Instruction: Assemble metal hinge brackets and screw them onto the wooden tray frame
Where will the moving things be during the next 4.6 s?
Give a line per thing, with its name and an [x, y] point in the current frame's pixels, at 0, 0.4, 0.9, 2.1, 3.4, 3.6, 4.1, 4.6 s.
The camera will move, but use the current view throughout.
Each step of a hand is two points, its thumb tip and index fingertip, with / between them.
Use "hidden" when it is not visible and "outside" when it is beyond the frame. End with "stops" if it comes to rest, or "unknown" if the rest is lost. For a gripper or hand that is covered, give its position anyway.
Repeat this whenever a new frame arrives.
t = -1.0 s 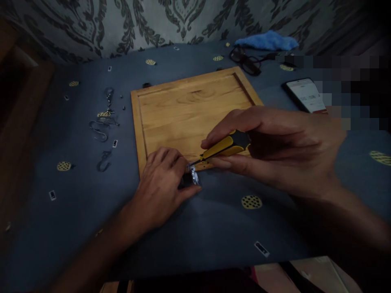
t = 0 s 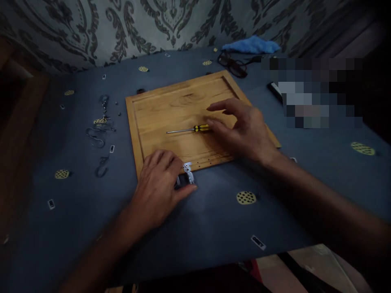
left hand: [192, 182]/[185, 173] [193, 182]/[186, 172] [193, 184]/[187, 172] [193, 182]/[187, 170] [105, 149]/[110, 150] [111, 151]/[115, 151] [156, 165]/[152, 159] [198, 186]/[186, 166]
right hand: [207, 121]/[206, 112] [203, 173]/[193, 169] [200, 177]/[193, 177] [202, 181]/[192, 180] stops

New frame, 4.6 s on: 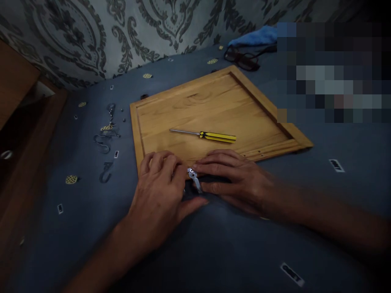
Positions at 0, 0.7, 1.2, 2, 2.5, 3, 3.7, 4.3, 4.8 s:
left hand: [205, 194]/[191, 172] [202, 188]/[195, 175] [201, 187]/[194, 176] [201, 187]/[191, 176] [203, 188]/[191, 174] [173, 171]/[168, 167] [85, 154]/[97, 149] [90, 158]/[106, 156] [86, 146]/[103, 141]

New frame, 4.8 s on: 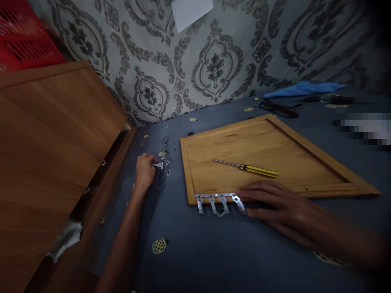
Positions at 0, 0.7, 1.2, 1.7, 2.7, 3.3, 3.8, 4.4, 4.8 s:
left hand: [150, 164]/[160, 162] [170, 160]/[171, 160] [174, 162]/[171, 156] [169, 157]/[170, 158] [178, 181]/[182, 184] [241, 193]/[245, 194] [240, 195]/[244, 196] [236, 188]/[237, 189] [243, 218]/[240, 187]

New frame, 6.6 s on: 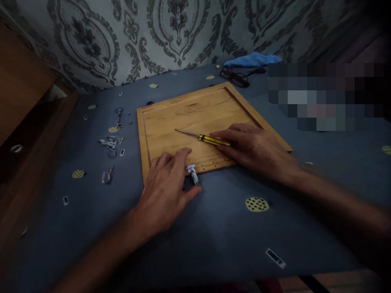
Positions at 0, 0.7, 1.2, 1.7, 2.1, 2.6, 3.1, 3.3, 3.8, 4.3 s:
yellow and black screwdriver: [204, 138] [212, 139] [223, 141] [218, 143] [217, 148] [209, 148] [219, 146] [217, 146] [217, 153] [215, 153]

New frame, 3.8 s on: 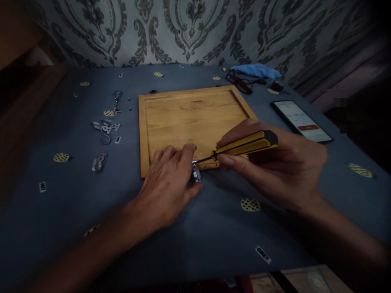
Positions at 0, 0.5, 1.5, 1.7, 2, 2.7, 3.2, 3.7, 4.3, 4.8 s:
yellow and black screwdriver: [235, 149] [234, 148] [250, 140] [251, 141] [248, 143] [241, 145] [246, 144] [251, 142] [244, 147] [229, 139]
right hand: [207, 158]/[218, 156] [214, 157]/[214, 163] [213, 143]/[235, 151] [218, 144]/[236, 154] [215, 148]/[232, 151] [211, 155]/[225, 154] [216, 149]/[231, 152] [220, 146]/[234, 151] [207, 154]/[228, 158] [203, 153]/[210, 143]

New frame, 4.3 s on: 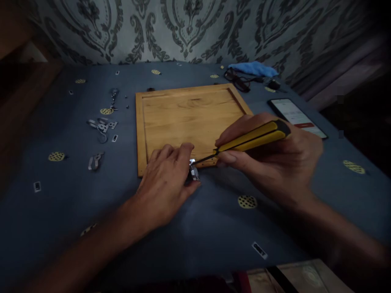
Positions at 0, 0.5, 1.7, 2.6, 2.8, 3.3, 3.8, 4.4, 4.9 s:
yellow and black screwdriver: [241, 144] [225, 136] [229, 137] [229, 139] [220, 137] [230, 143] [234, 145] [234, 150] [234, 145]
right hand: [204, 151]/[225, 155] [199, 150]/[207, 141] [212, 140]/[209, 133] [214, 140]/[217, 136] [202, 147]/[207, 127] [210, 150]/[213, 130] [216, 150]/[222, 143] [218, 153]/[229, 149] [217, 144]/[225, 139]

